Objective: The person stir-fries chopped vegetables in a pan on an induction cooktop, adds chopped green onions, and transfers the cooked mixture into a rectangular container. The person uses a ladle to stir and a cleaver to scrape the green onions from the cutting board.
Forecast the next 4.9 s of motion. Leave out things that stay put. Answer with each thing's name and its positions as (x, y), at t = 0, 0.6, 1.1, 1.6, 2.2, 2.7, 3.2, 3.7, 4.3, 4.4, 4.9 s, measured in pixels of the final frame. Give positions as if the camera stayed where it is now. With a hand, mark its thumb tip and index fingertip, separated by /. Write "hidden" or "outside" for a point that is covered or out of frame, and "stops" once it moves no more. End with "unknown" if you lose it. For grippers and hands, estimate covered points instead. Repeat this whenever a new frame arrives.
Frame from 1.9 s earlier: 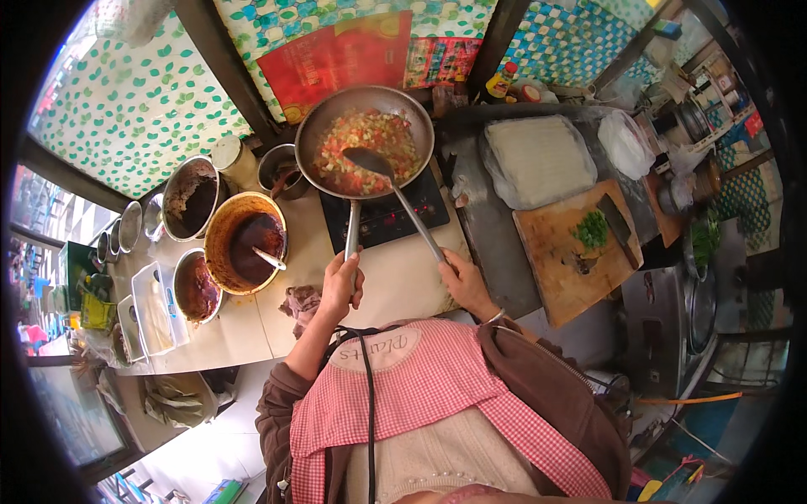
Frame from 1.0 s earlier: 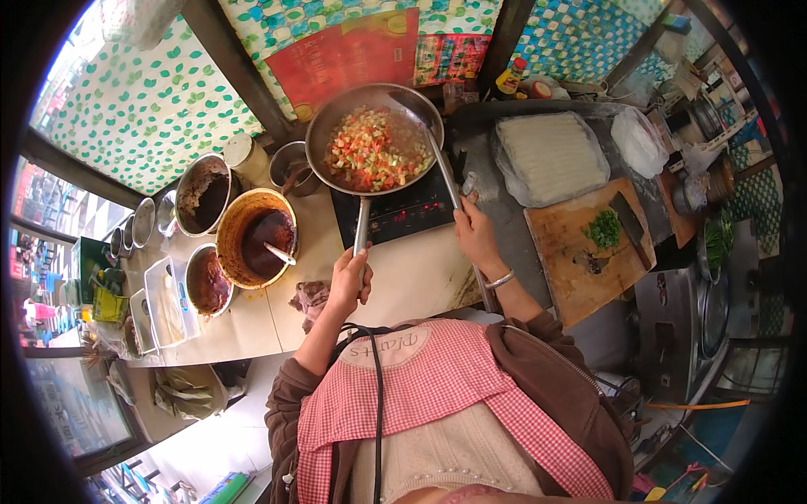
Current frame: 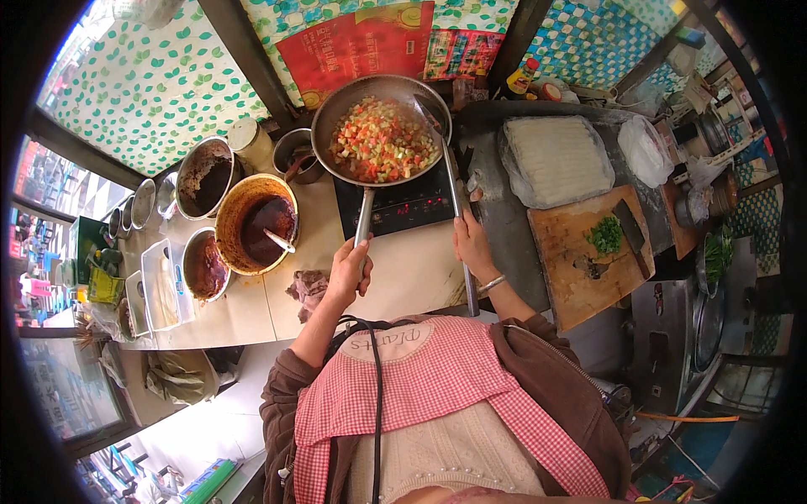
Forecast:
left hand: (365, 241)/(371, 238) (347, 185)/(345, 185) (361, 142)/(360, 132) (345, 136)/(348, 125) (351, 131)/(351, 129) (412, 156)/(418, 151) (441, 350)/(440, 366) (422, 252)/(415, 219) (381, 221)/(376, 208) stops

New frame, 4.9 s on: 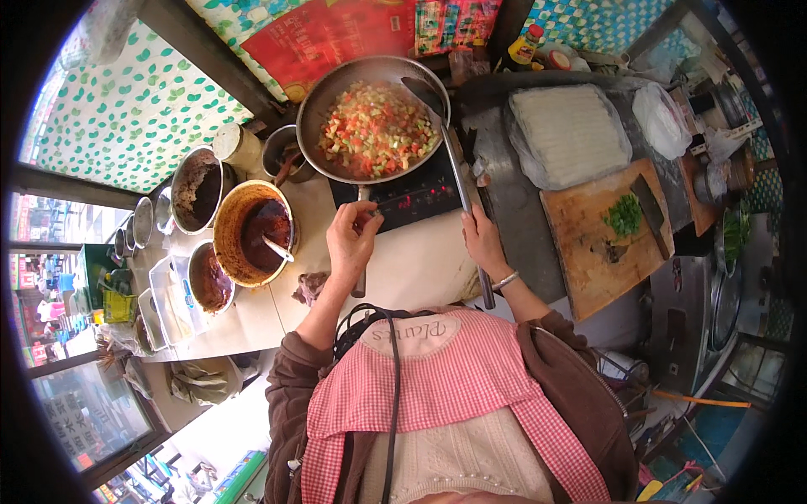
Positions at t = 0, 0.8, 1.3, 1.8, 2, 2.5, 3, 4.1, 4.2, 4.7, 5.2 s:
long steel ladle: (455, 169) (455, 167) (455, 173) (456, 167) (458, 167) (459, 173) (458, 172) (459, 162) (460, 167) (450, 145) (407, 125)
small red vegetable piece: hidden hidden hidden (368, 127) (358, 122) (435, 237) hidden hidden hidden hidden hidden
left hand: (377, 220)/(372, 209) (376, 129)/(375, 122) (365, 140)/(363, 135) (355, 133)/(352, 126) (344, 126)/(345, 119) (382, 171)/(381, 161) (440, 244)/(440, 239) (489, 260)/(496, 255) (484, 348)/(486, 350) outside (333, 339)/(337, 318)
right hand: (464, 216)/(465, 206) (463, 217)/(465, 204) (464, 218)/(466, 204) (467, 216)/(468, 214) (468, 215)/(470, 213) (467, 218)/(468, 207) (466, 216)/(467, 206) (478, 211)/(472, 211) (474, 212)/(473, 211) (472, 182)/(469, 180) (448, 141)/(455, 138)

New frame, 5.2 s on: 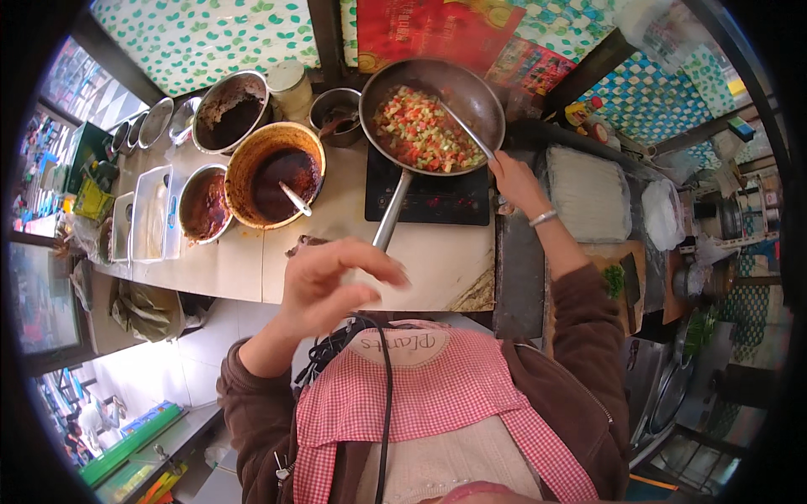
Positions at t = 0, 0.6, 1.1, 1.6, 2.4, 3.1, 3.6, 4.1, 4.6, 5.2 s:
long steel ladle: (469, 134) (494, 155) (480, 194) (481, 124) (457, 171) (449, 201) stops
cleaver: (630, 280) (630, 280) (630, 280) (630, 280) (630, 280) (621, 275) (638, 299) (623, 293) (630, 287) (522, 126)
chopped green onions: (614, 280) (614, 280) (614, 280) (614, 280) (614, 280) (614, 280) (614, 280) (617, 279) (632, 265) (489, 93)
left hand: (379, 292)/(391, 272) (345, 250)/(347, 238) (394, 227)/(404, 226) (395, 229)/(400, 225) (373, 222)/(383, 214) (529, 314)/(548, 282) (587, 300)/(605, 266) (611, 304)/(622, 273) (626, 278)/(631, 264) (489, 99)/(481, 82)
right hand: (492, 163)/(496, 162) (521, 198)/(519, 201) (512, 231)/(511, 215) (500, 161)/(502, 145) (444, 208)/(457, 185) (619, 314)/(626, 310) (628, 324)/(625, 329) (613, 318)/(609, 323) (613, 310)/(609, 313) (511, 163)/(513, 170)

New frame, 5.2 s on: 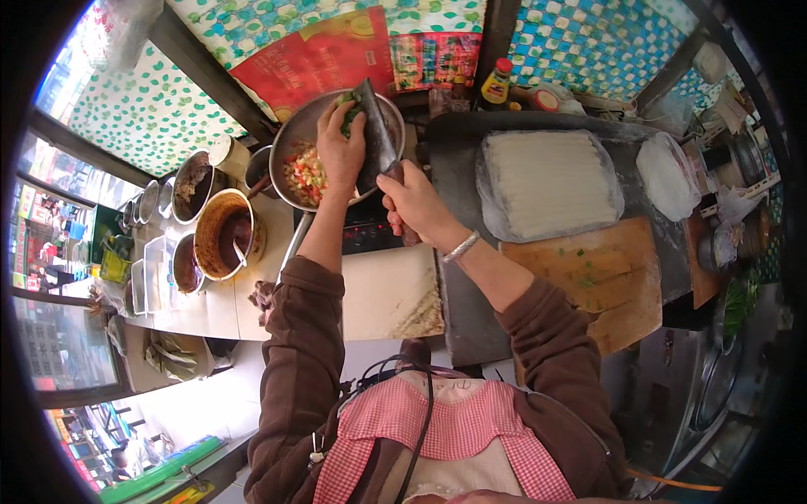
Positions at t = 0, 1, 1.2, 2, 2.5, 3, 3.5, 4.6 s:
cleaver: (377, 135) (591, 242) (629, 274) (641, 300) (604, 301) (588, 283) (493, 176) (361, 151)
chopped green onions: (351, 113) (314, 164) stops
left hand: (362, 117)/(351, 103) (330, 121)/(334, 99) (464, 161)/(478, 141) (567, 302)/(586, 252) (572, 283)/(579, 246) (577, 268)/(578, 243) (466, 150)/(473, 133) (303, 153)/(308, 130)
right hand: (381, 178)/(391, 184) (583, 293)/(587, 295) (618, 307)/(624, 310) (634, 331)/(628, 337) (590, 335)/(585, 341) (568, 316)/(563, 325) (491, 233)/(489, 245) (410, 194)/(405, 178)

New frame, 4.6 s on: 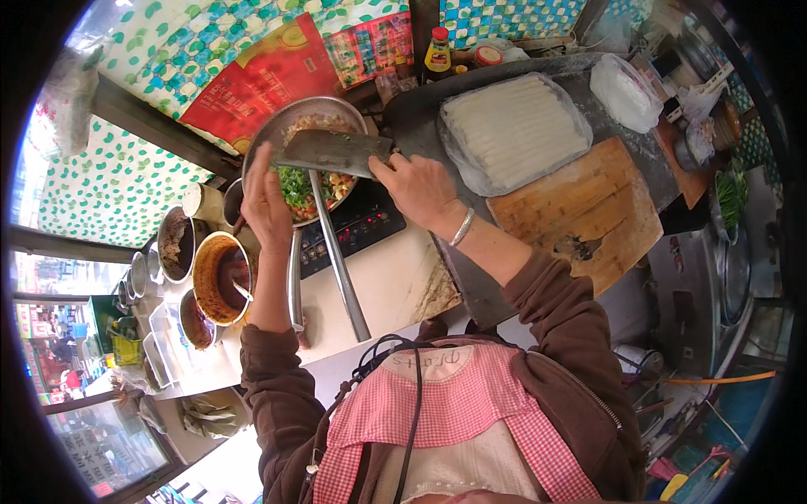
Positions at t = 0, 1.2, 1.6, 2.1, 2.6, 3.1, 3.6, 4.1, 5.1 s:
long steel ladle: (335, 256) (335, 256) (333, 235) (343, 191) (359, 200) (340, 162) (355, 180) (362, 210) (353, 149)
cleaver: (330, 152) (591, 209) stops
crumpled pink rag: (298, 329) (298, 329) (278, 325) (283, 321) stops
left hand: (276, 171)/(274, 148) (275, 310)/(270, 304) (303, 324)/(291, 311) (307, 308)/(300, 291) (311, 293)/(317, 277) stops
right hand: (390, 178)/(381, 165) (502, 246)/(499, 231) (336, 262)/(339, 218) (380, 227)/(391, 219) (395, 220)/(402, 207) (370, 171)/(383, 170) (396, 193)/(407, 200) (406, 220)/(404, 203) (387, 158)/(388, 149)

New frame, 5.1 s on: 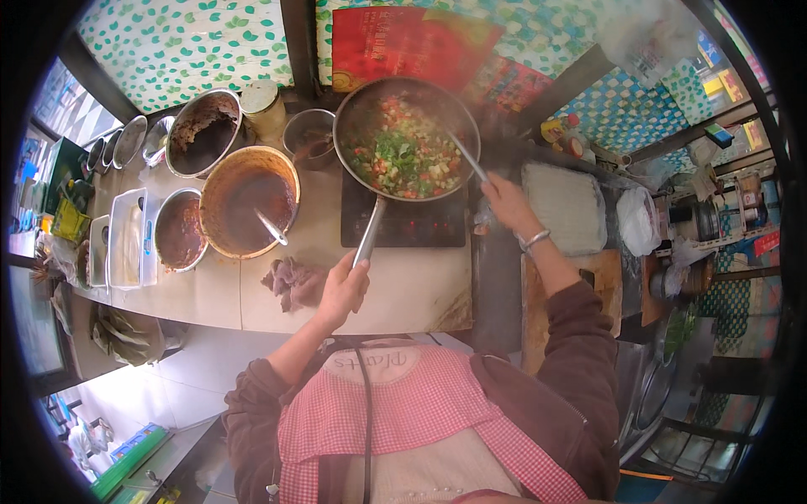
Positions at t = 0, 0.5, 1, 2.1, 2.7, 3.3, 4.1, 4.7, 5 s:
long steel ladle: (470, 160) (468, 188) (446, 198) (455, 188) (457, 193) (449, 193) (445, 192) (438, 195) (437, 202)
small metal seasoning spoon: hidden hidden hidden hidden (139, 154) (133, 156) (137, 157) (133, 145) (200, 110)
left hand: (365, 263)/(369, 256) (365, 262)/(368, 260) (364, 263)/(369, 263) (189, 211)/(192, 201) (136, 159)/(134, 159) (124, 157)/(126, 158) (128, 162)/(128, 160) (117, 170)/(118, 164) (161, 139)/(166, 131)
right hand: (485, 184)/(484, 175) (491, 224)/(484, 218) (472, 227)/(469, 213) (475, 229)/(478, 207) (465, 241)/(472, 223) (453, 242)/(466, 230) (448, 242)/(464, 229) (438, 239)/(451, 226) (431, 241)/(438, 231)

